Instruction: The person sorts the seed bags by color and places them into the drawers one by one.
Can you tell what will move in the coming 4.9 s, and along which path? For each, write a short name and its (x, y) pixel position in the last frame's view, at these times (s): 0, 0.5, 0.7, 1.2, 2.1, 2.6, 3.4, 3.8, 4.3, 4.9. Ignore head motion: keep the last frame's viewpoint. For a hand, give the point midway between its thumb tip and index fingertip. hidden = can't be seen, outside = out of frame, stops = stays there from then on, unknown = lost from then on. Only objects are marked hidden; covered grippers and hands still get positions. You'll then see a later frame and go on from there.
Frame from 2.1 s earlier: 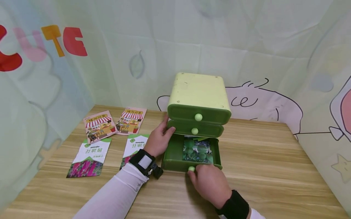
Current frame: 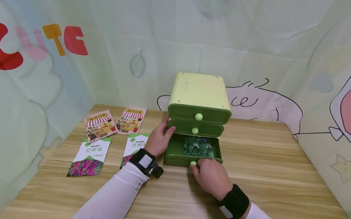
green plastic drawer with round knob: (193, 152) (193, 152) (193, 152) (193, 152) (194, 151) (193, 150) (193, 148) (193, 146) (193, 145) (193, 143)
right hand: (188, 169) (188, 168) (188, 168) (188, 167) (188, 166) (188, 163) (187, 159) (187, 156) (188, 154) (187, 152)

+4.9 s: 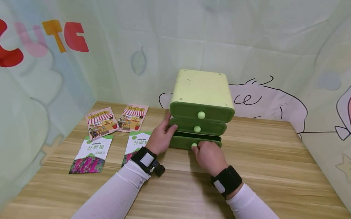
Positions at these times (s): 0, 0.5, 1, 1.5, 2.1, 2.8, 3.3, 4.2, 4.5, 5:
right hand: (189, 150) (190, 147) (189, 146) (189, 146) (189, 145) (189, 144) (190, 145) (189, 136) stops

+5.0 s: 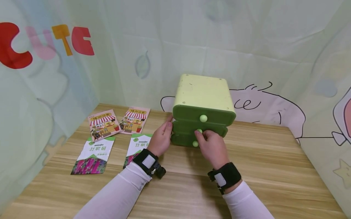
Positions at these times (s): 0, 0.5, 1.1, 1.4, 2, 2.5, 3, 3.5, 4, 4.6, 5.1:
green plastic drawer with round knob: (199, 129) (199, 129) (199, 129) (199, 130) (199, 131) (200, 132) (199, 133) (199, 134) (199, 135) stops
right hand: (192, 137) (192, 137) (191, 138) (191, 138) (191, 139) (191, 141) (191, 143) (191, 146) (191, 149) (191, 150) (192, 153)

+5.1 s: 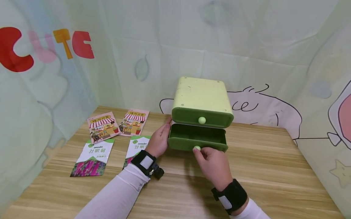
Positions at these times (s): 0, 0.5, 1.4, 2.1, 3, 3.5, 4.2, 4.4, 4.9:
green plastic drawer with round knob: (198, 138) (198, 139) (197, 141) (197, 143) (197, 145) stops
white and green seed bag with magenta flowers: (135, 149) (135, 149) (135, 149) (135, 149) (135, 149) (135, 149) (135, 149) (135, 149) (143, 153)
left hand: (164, 120) (164, 120) (164, 120) (164, 120) (164, 121) (164, 121) (138, 137) (134, 142) (133, 145)
right hand: (190, 154) (190, 156) (191, 162) (191, 167) (191, 171) stops

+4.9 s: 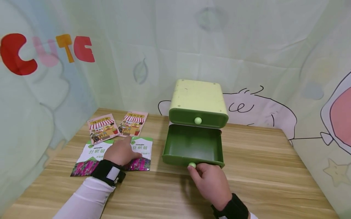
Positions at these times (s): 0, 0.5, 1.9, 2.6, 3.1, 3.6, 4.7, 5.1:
green plastic drawer with round knob: (193, 146) (193, 147) (194, 146) (194, 146) (196, 147) (199, 149) stops
white and green seed bag with magenta flowers: (141, 153) (139, 150) (154, 141) (173, 146) (180, 148) (184, 149) (188, 145) (189, 143)
left hand: (131, 145) (131, 139) (142, 131) (160, 135) (168, 136) (172, 137) (175, 133) (176, 133)

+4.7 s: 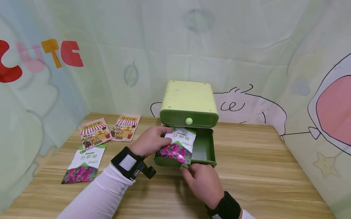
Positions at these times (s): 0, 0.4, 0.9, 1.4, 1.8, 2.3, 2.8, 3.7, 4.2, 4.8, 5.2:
left hand: (167, 135) (168, 134) (168, 132) (169, 132) (169, 133) (169, 131) (167, 131) (149, 129) (119, 132) (88, 146) (83, 154)

